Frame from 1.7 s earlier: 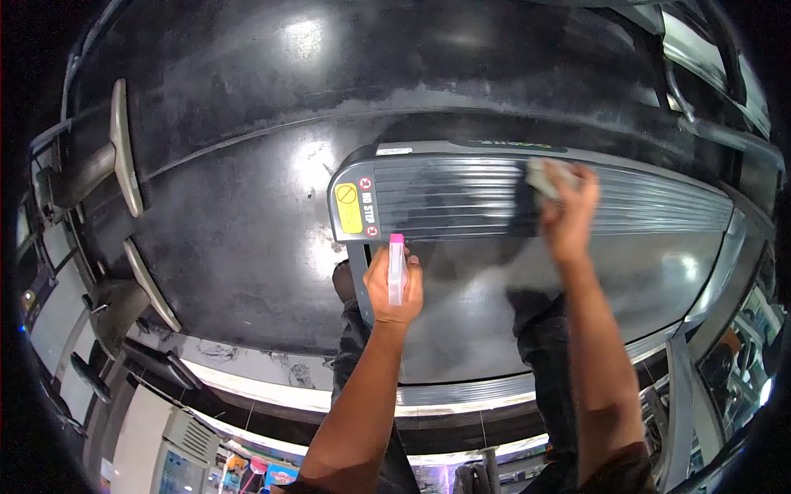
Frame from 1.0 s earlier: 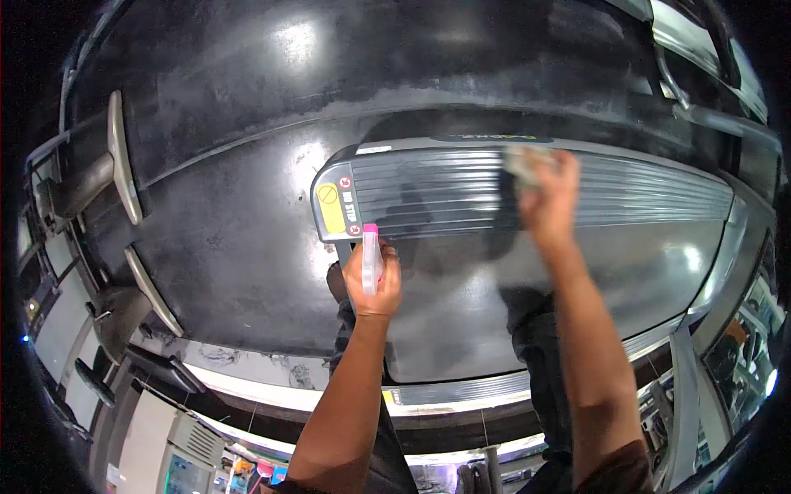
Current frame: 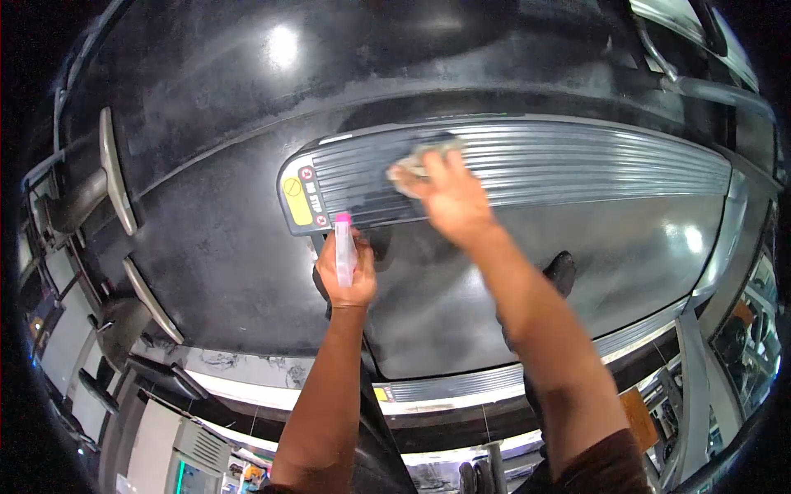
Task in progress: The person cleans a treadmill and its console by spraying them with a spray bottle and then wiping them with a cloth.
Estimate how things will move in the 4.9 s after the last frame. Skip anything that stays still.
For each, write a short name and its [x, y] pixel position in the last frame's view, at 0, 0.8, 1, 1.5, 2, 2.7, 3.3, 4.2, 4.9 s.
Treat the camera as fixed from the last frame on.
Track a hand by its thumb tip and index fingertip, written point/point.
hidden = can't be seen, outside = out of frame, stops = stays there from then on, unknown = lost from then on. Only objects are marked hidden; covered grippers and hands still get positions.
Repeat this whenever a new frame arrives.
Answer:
clear spray bottle with pink nozzle: [346, 248] [336, 245] [334, 250] [371, 231] [368, 241] [367, 245] [357, 247] stops
beige cleaning cloth: [421, 167] [509, 172] [629, 181] [568, 152] [656, 178] [613, 152] [570, 174] [681, 154] [674, 180]
left hand: [361, 244]/[356, 236] [343, 232]/[344, 225] [339, 235]/[337, 226] [385, 233]/[384, 223] [382, 237]/[379, 227] [382, 240]/[377, 233] [370, 238]/[364, 225] [375, 239]/[371, 231] [373, 236]/[370, 229]
right hand: [425, 193]/[400, 174] [512, 204]/[489, 189] [638, 195]/[628, 172] [554, 174]/[547, 135] [647, 182]/[661, 172] [622, 183]/[617, 142] [581, 194]/[589, 152] [678, 171]/[685, 158] [667, 185]/[673, 181]

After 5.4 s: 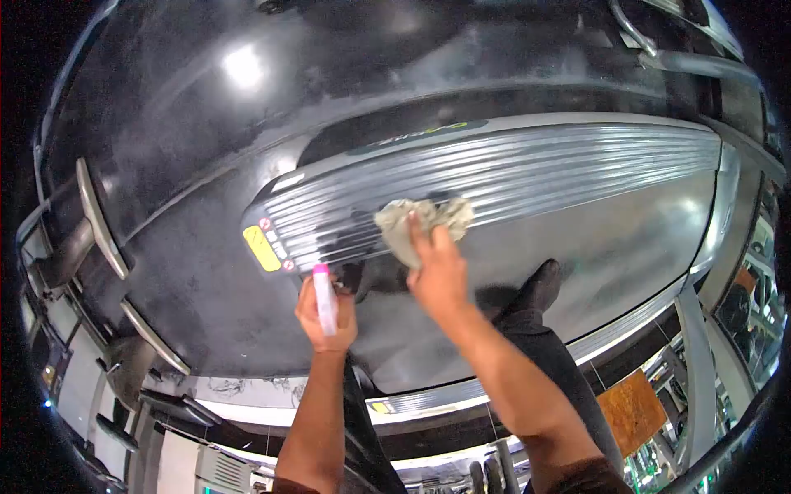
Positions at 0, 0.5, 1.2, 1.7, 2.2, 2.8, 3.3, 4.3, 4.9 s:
clear spray bottle with pink nozzle: [326, 298] [260, 339] [225, 380] [201, 388] [190, 403] outside hidden hidden hidden
beige cleaning cloth: [420, 225] [419, 195] [370, 243] [382, 182] [282, 361] [319, 462] outside hidden hidden
left hand: [339, 291]/[333, 283] [268, 326]/[262, 317] [226, 370]/[221, 361] [203, 379]/[199, 371] [194, 397]/[190, 389] outside unknown
right hand: [433, 256]/[431, 218] [399, 227]/[420, 207] [345, 269]/[358, 252] [366, 198]/[381, 181] [293, 372]/[286, 349] [328, 477]/[335, 456] unknown

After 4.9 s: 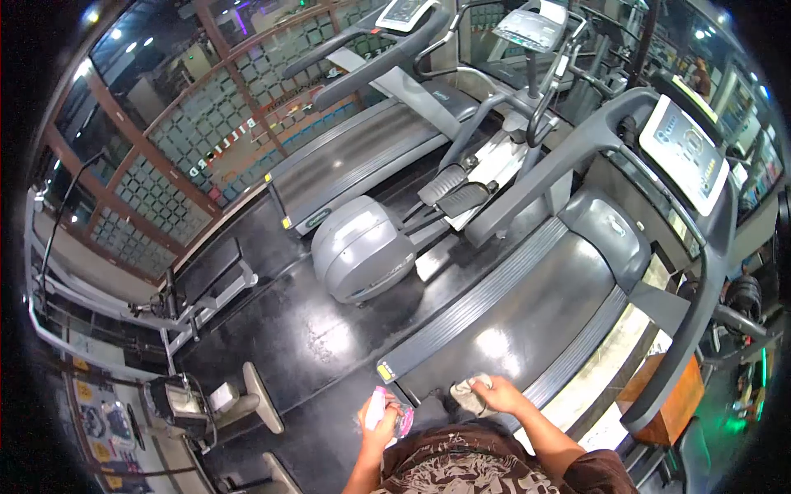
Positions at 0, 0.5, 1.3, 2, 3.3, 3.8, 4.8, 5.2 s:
clear spray bottle with pink nozzle: [382, 411] [390, 401] [538, 410] [533, 455] [563, 464] [610, 465] [640, 456] [670, 431]
beige cleaning cloth: [470, 394] [471, 398] [609, 382] [637, 405] [632, 412] [643, 412] [661, 402] [681, 372]
left hand: [393, 405]/[393, 399] [403, 394]/[403, 387] [545, 403]/[544, 395] [541, 446]/[538, 440] [570, 459]/[568, 453] [616, 459]/[614, 455] [647, 448]/[643, 447] [673, 423]/[669, 425]
right hand: [472, 383]/[472, 386] [473, 392]/[474, 391] [613, 377]/[605, 377] [636, 401]/[642, 399] [633, 411]/[639, 408] [646, 414]/[649, 406] [665, 396]/[656, 396] [684, 364]/[676, 368]

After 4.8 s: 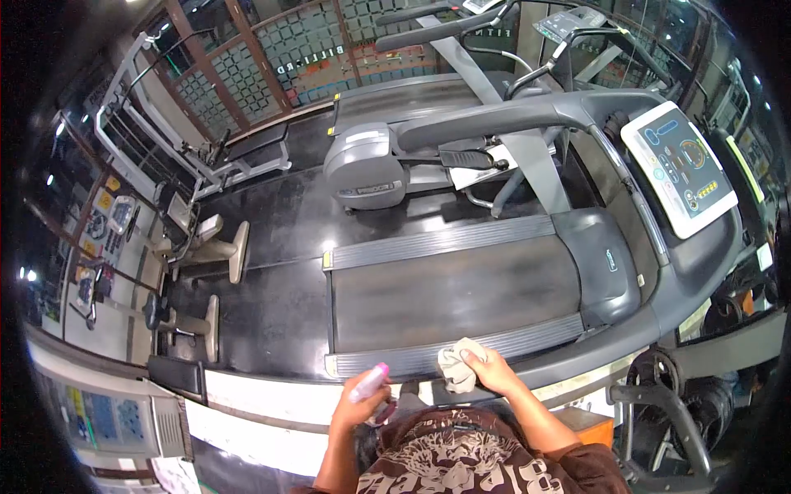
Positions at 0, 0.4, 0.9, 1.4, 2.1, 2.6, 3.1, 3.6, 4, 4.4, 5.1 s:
clear spray bottle with pink nozzle: [372, 388] [444, 417] [444, 430] [458, 421] [524, 425] [501, 452] [459, 468] [438, 472] [437, 472] [431, 480] [433, 488]
beige cleaning cloth: [460, 364] [518, 356] [510, 362] [466, 381] [598, 355] [570, 366] [447, 417] [498, 399] [428, 413] [491, 405] [482, 406]
left hand: [388, 389]/[387, 383] [456, 411]/[451, 408] [462, 427]/[457, 423] [472, 415]/[467, 411] [531, 414]/[526, 412] [509, 440]/[504, 438] [468, 458]/[463, 454] [449, 464]/[446, 461] [447, 464]/[444, 459] [441, 472]/[438, 467] [441, 480]/[437, 475]
right hand: [464, 355]/[461, 353] [524, 343]/[514, 344] [511, 364]/[508, 356] [470, 406]/[461, 389] [603, 369]/[602, 352] [553, 396]/[538, 390] [454, 423]/[438, 412] [505, 408]/[495, 394] [447, 415]/[426, 411] [502, 409]/[486, 403] [489, 410]/[479, 405]

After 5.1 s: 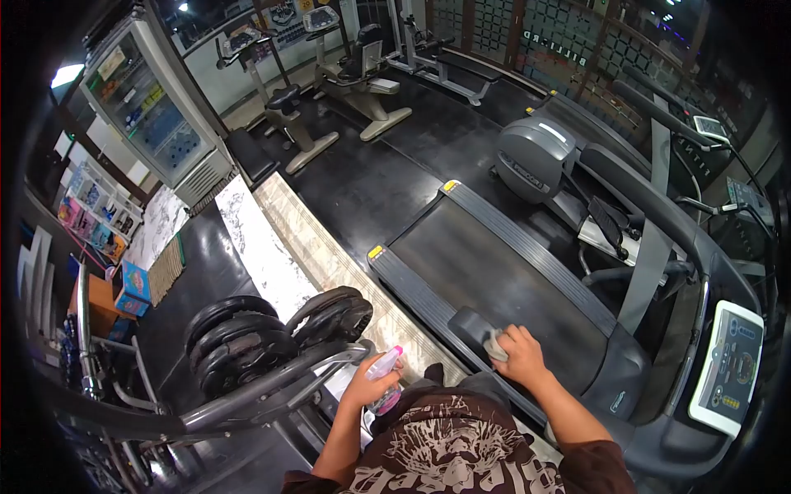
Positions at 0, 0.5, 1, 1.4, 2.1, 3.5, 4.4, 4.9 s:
clear spray bottle with pink nozzle: [384, 374] [393, 371] [401, 382] [424, 398] [461, 441] [411, 441] [399, 442] [402, 446]
beige cleaning cloth: [496, 346] [508, 355] [462, 312] [551, 390] [522, 372] [446, 347] [459, 329] [505, 385]
left hand: [399, 374]/[401, 368] [409, 371]/[409, 365] [418, 380]/[418, 374] [440, 396]/[438, 391] [476, 436]/[475, 431] [424, 435]/[421, 431] [411, 435]/[409, 430] [413, 439]/[410, 435]
right hand: [494, 356]/[496, 342] [503, 368]/[507, 351] [466, 326]/[467, 312] [545, 405]/[552, 390] [519, 382]/[522, 367] [454, 352]/[447, 347] [435, 344]/[437, 336] [485, 408]/[489, 402]

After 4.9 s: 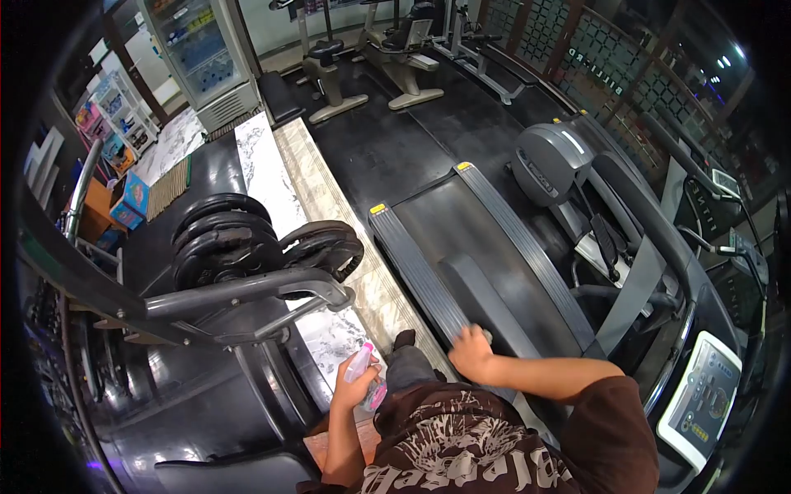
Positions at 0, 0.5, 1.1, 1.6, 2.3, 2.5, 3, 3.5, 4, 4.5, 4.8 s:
clear spray bottle with pink nozzle: [365, 373] [377, 367] [413, 381] [432, 388] [408, 333] [403, 308] [430, 254] [403, 268] [398, 248] [387, 263] [396, 259]
beige cleaning cloth: [483, 336] [481, 318] [473, 286] [558, 368] [506, 277] [475, 236] [547, 324] [464, 231] [539, 309] [463, 240] [547, 328]
left hand: [378, 367]/[376, 362] [391, 361]/[388, 355] [428, 374]/[427, 368] [447, 382]/[444, 377] [423, 328]/[420, 323] [416, 304]/[414, 299] [443, 257]/[442, 250] [417, 270]/[416, 263] [412, 250]/[413, 242] [401, 263]/[400, 255] [410, 261]/[410, 253]
right hand: [459, 356]/[463, 352] [467, 345]/[469, 335] [462, 323]/[461, 309] [565, 384]/[560, 370] [498, 271]/[497, 287] [468, 229]/[468, 248] [538, 319]/[532, 325] [458, 228]/[463, 242] [528, 310]/[529, 310] [459, 239]/[457, 245] [536, 322]/[530, 326]

